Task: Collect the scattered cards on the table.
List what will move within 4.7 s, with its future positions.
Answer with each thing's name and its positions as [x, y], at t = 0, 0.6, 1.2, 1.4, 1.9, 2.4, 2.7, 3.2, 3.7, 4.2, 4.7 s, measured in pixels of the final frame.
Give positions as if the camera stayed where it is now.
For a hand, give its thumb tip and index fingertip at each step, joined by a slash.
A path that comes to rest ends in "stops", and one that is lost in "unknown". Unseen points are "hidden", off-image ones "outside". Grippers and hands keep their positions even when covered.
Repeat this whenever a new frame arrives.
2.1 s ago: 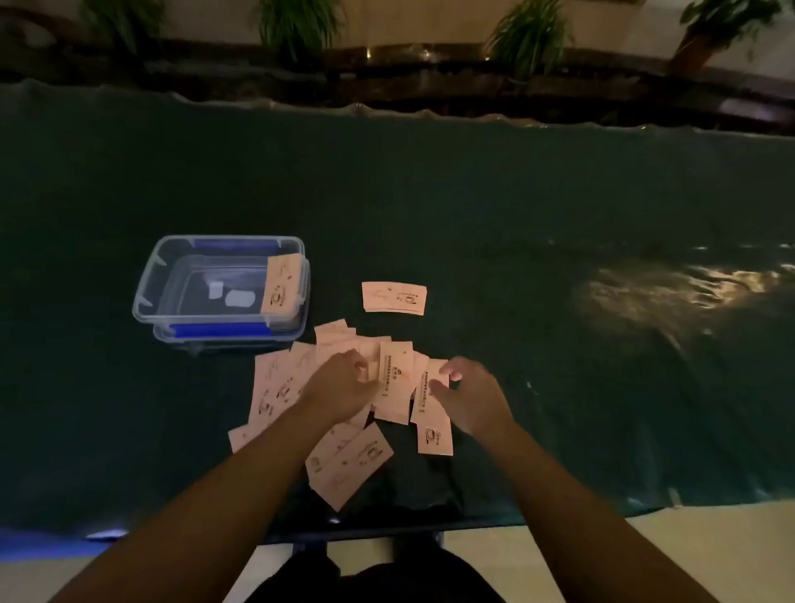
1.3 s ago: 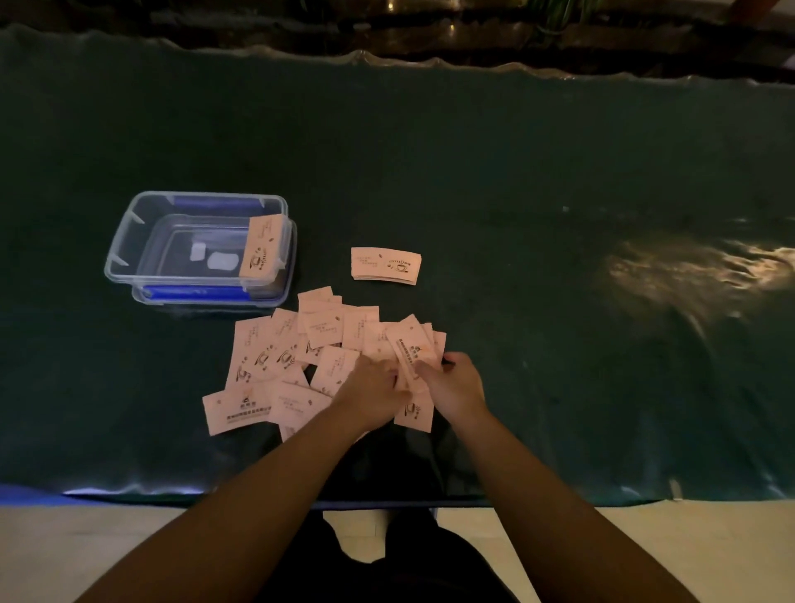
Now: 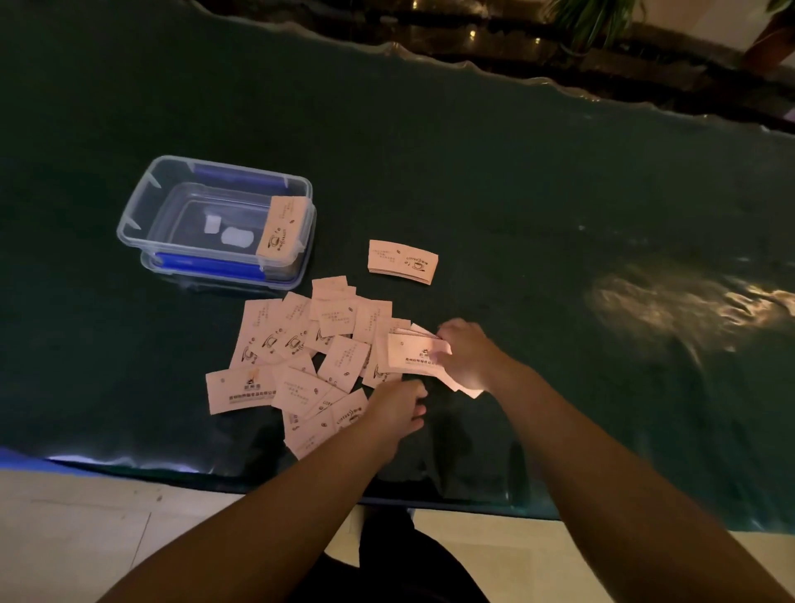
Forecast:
bunch of pink cards: [420, 356] [434, 365] [407, 358] [397, 357] [416, 352] [392, 346] [406, 351] [418, 348] [411, 340] [356, 311] [365, 317]
left hand: [423, 394]/[419, 386] [415, 375]/[414, 361] [343, 379]/[330, 342] [349, 377]/[341, 340] [352, 342]/[351, 335] [363, 343]/[366, 339] [370, 350]/[380, 347] [391, 360]/[389, 350] [401, 377]/[410, 366] [370, 334]/[370, 335] [371, 325]/[358, 320]
right hand: [432, 351]/[436, 343] [434, 364]/[439, 357] [404, 354]/[407, 349] [398, 354]/[407, 345] [418, 353]/[424, 340] [396, 343]/[403, 334] [408, 345]/[412, 340] [423, 345]/[426, 339] [409, 333]/[418, 333] [359, 312]/[367, 294] [359, 325]/[366, 317]

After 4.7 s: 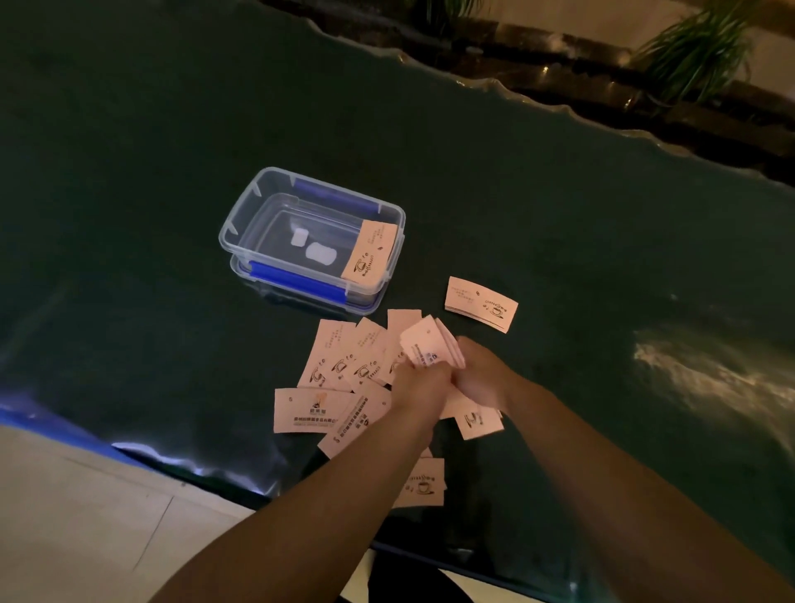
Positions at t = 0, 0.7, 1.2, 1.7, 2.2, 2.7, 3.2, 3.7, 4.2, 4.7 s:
bunch of pink cards: [439, 358] [442, 356] [441, 363] [417, 362] [392, 355] [424, 335] [485, 357] [457, 423] [439, 443] [432, 446]
left hand: [447, 370]/[429, 360] [425, 340]/[403, 332] [430, 365]/[429, 351] [330, 350]/[322, 346] [388, 328]/[385, 351] [418, 316]/[419, 324] [389, 519]/[428, 425] [400, 463]/[430, 419] [415, 474]/[409, 451] [435, 450]/[443, 433]
right hand: [431, 365]/[436, 357] [442, 343]/[444, 339] [435, 349]/[445, 343] [416, 353]/[418, 342] [394, 339]/[389, 337] [423, 318]/[438, 312] [490, 342]/[486, 339] [458, 409]/[455, 404] [437, 429]/[444, 421] [425, 434]/[440, 426]

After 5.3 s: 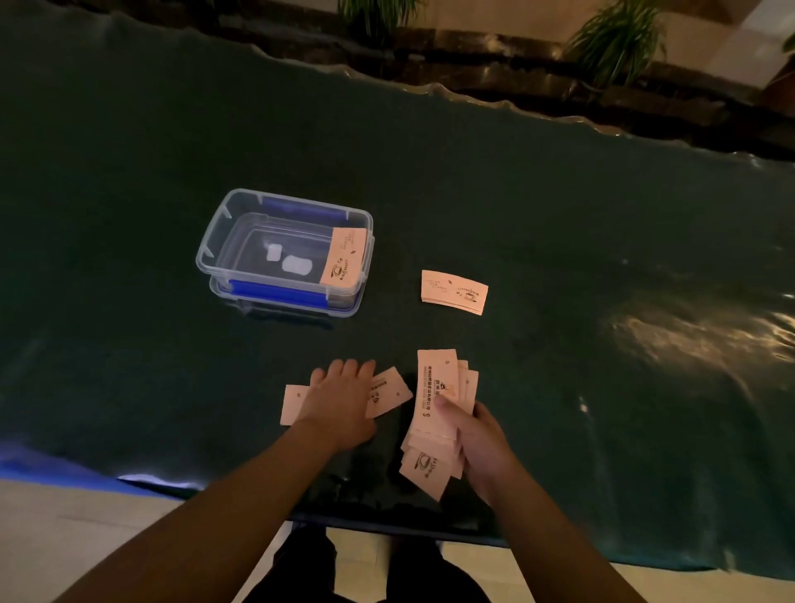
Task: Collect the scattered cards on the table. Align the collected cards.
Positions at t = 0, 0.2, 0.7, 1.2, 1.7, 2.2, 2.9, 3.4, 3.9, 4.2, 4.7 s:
bunch of pink cards: [439, 415] [429, 409] [366, 390] [329, 400] [342, 382] [385, 339] [486, 302] [468, 277] [457, 283] [461, 284] [467, 297]
left hand: [375, 424]/[368, 357] [370, 407]/[332, 351] [309, 408]/[315, 447] [289, 383]/[318, 406] [326, 350]/[322, 371] [386, 312]/[388, 309] [489, 303]/[466, 285] [446, 262]/[436, 268] [438, 268]/[432, 277] [448, 274]/[438, 277] [489, 295]/[470, 279]
right hand: [435, 400]/[442, 392] [425, 396]/[427, 389] [359, 385]/[365, 373] [312, 390]/[328, 380] [323, 365]/[350, 355] [394, 324]/[398, 301] [507, 306]/[510, 293] [483, 272]/[485, 272] [472, 273]/[482, 284] [476, 284]/[477, 290] [474, 321]/[472, 309]

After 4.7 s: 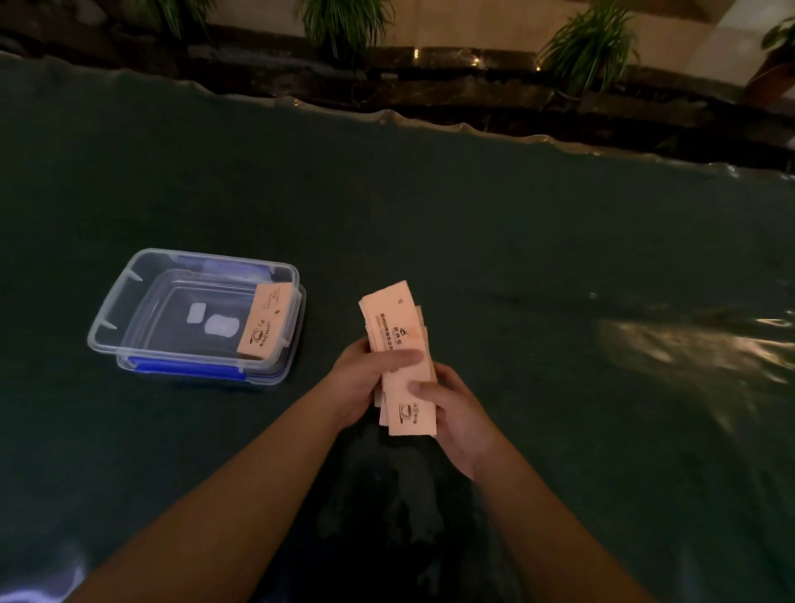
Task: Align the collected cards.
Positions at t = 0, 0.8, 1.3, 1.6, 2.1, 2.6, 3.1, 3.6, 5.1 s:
bunch of pink cards: [400, 361] [395, 377] [392, 368] [387, 367] [384, 370] [377, 371] [393, 376] [388, 384] [391, 384]
left hand: [418, 363]/[405, 337] [405, 420]/[389, 337] [407, 415]/[367, 324] [405, 415]/[362, 325] [406, 419]/[378, 333] [392, 393]/[374, 343] [382, 413]/[370, 348] [379, 428]/[349, 334] [379, 416]/[356, 341]
right hand: [404, 393]/[411, 369] [392, 432]/[407, 347] [376, 403]/[398, 343] [385, 367]/[399, 341] [361, 389]/[374, 338] [392, 420]/[424, 359] [404, 432]/[437, 352] [406, 428]/[432, 348] [399, 411]/[415, 356]

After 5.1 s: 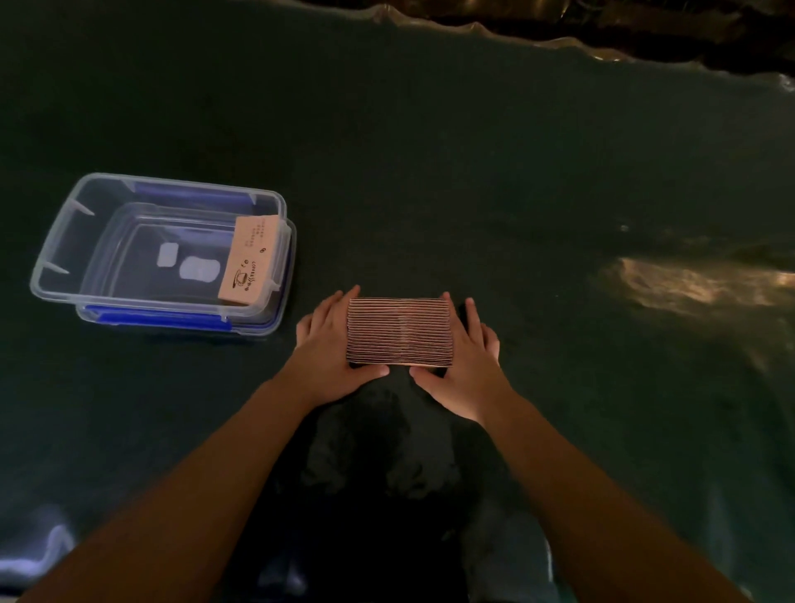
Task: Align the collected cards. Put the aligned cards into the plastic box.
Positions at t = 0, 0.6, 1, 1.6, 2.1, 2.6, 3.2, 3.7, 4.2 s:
bunch of pink cards: [399, 332] [397, 340] [398, 335] [400, 338] [395, 348] [305, 312] [115, 222] [164, 242] [183, 252]
left hand: [387, 368]/[357, 285] [387, 374]/[362, 305] [384, 374]/[364, 304] [381, 376]/[372, 307] [382, 383]/[383, 303] [298, 338]/[291, 272] [91, 209]/[122, 209] [163, 221]/[178, 228] [188, 225]/[180, 241]
right hand: [410, 361]/[425, 301] [408, 366]/[431, 307] [404, 371]/[427, 306] [402, 375]/[426, 299] [398, 405]/[400, 327] [282, 354]/[301, 290] [118, 211]/[137, 214] [166, 226]/[170, 240] [187, 234]/[175, 248]

